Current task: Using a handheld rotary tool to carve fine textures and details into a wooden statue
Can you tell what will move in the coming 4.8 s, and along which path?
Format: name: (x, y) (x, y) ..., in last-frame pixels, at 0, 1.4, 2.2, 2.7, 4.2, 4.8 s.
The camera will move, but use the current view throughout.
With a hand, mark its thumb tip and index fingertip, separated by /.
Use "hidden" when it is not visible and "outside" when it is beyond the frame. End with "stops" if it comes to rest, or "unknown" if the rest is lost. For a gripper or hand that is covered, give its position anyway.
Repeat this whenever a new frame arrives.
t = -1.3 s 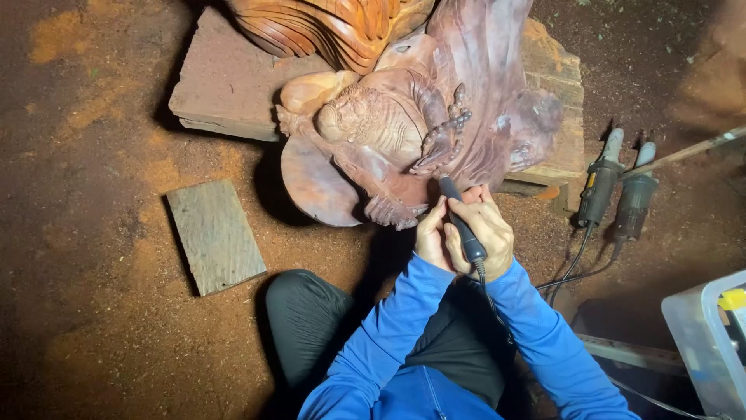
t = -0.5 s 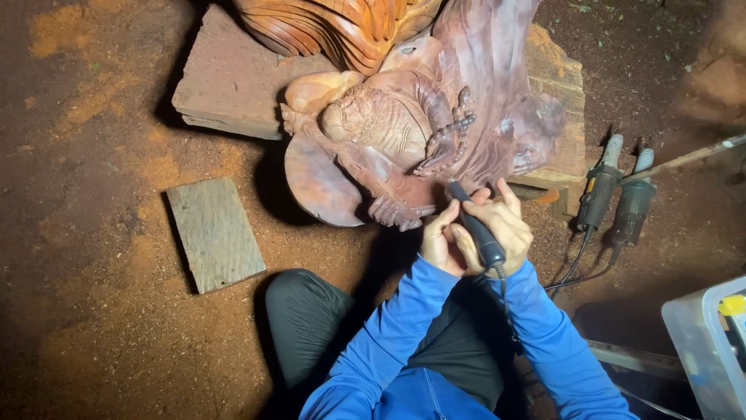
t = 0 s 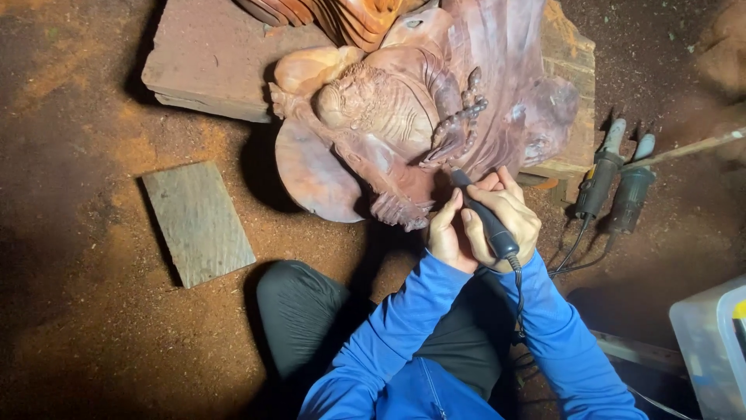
right hand: (467, 210)/(468, 191) (468, 207)/(470, 189) (464, 210)/(465, 190) (462, 209)/(465, 191) (463, 225)/(470, 195) (463, 220)/(465, 192)

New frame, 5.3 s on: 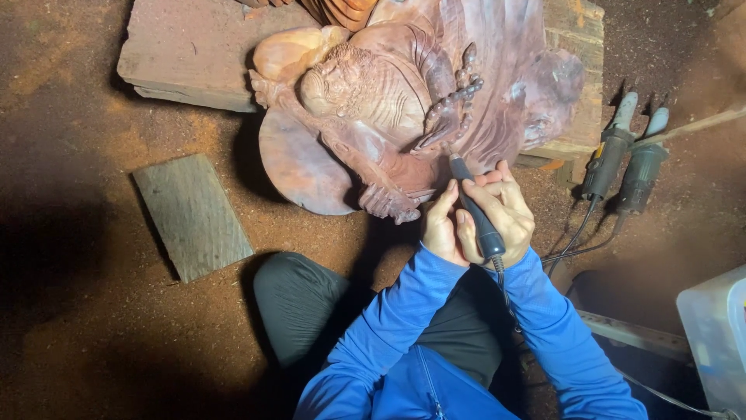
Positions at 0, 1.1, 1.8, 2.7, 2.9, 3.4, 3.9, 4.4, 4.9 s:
left hand: (459, 167)/(480, 166) (455, 164)/(470, 162) (456, 167)/(470, 164) (454, 164)/(474, 160) (451, 166)/(470, 160) (448, 168)/(465, 166) (450, 164)/(461, 167) (447, 162)/(458, 168) (453, 165)/(469, 169)

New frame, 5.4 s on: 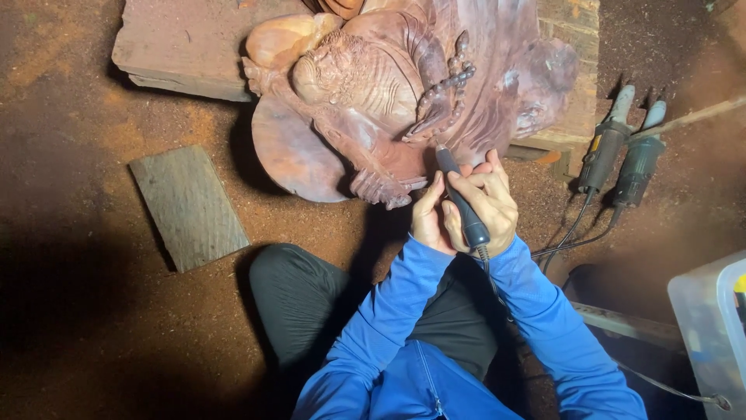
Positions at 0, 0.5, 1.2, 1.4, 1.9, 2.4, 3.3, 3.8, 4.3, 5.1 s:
black corded rotary carving tool: (463, 198) (467, 197) (467, 192) (467, 190) (463, 190) (457, 191) (460, 193) (456, 188) (463, 183) (479, 186)
left hand: (440, 158)/(458, 163) (446, 154)/(465, 157) (445, 147)/(466, 153) (446, 146)/(462, 153) (442, 149)/(460, 154) (436, 152)/(455, 151) (437, 152)/(458, 151) (431, 152)/(452, 151) (436, 155)/(455, 149) (454, 147)/(469, 144)
right hand: (446, 201)/(449, 174) (449, 200)/(453, 172) (450, 195)/(452, 166) (450, 193)/(451, 165) (446, 190)/(447, 165) (442, 194)/(443, 166) (445, 195)/(446, 165) (439, 190)/(442, 163) (447, 185)/(448, 158) (458, 178)/(459, 153)

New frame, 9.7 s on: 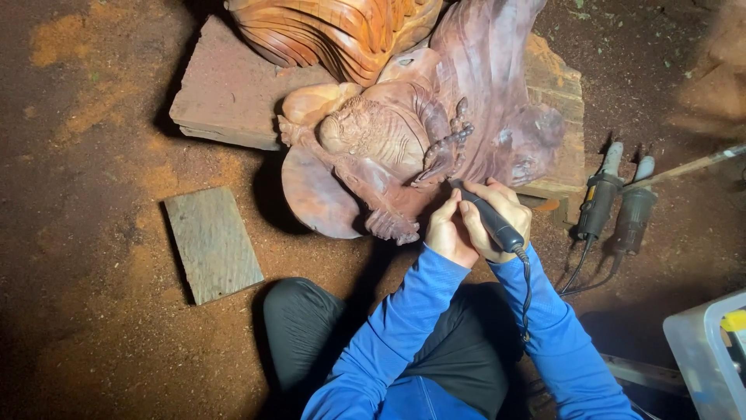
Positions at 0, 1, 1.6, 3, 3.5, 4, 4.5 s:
right hand: (462, 203)/(465, 184) (463, 200)/(465, 182) (477, 219)/(479, 193) (469, 211)/(469, 188) (465, 213)/(466, 192) (463, 214)/(462, 193) (461, 217)/(459, 196)

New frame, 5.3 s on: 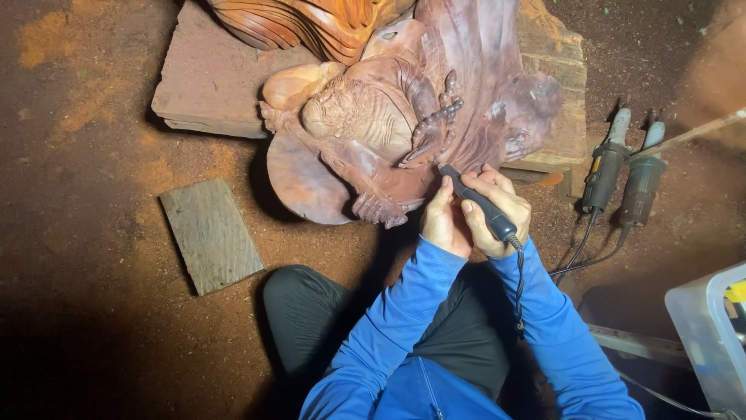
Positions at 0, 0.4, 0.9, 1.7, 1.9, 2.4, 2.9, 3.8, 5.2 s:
black corded rotary carving tool: (479, 203) (480, 204) (472, 208) (470, 213) (469, 215) (457, 222) (440, 227) (437, 232) (453, 217)
left hand: (447, 168)/(469, 168) (447, 170)/(468, 171) (445, 169)/(468, 168) (448, 171)/(466, 176) (443, 179)/(467, 178) (428, 191)/(455, 188) (411, 199)/(438, 200) (400, 203)/(428, 204) (425, 174)/(437, 179)
right hand: (464, 203)/(462, 178) (469, 207)/(466, 181) (458, 210)/(457, 186) (457, 215)/(457, 190) (463, 217)/(464, 191) (463, 223)/(467, 201) (447, 228)/(450, 206) (449, 230)/(452, 208) (434, 202)/(437, 188)

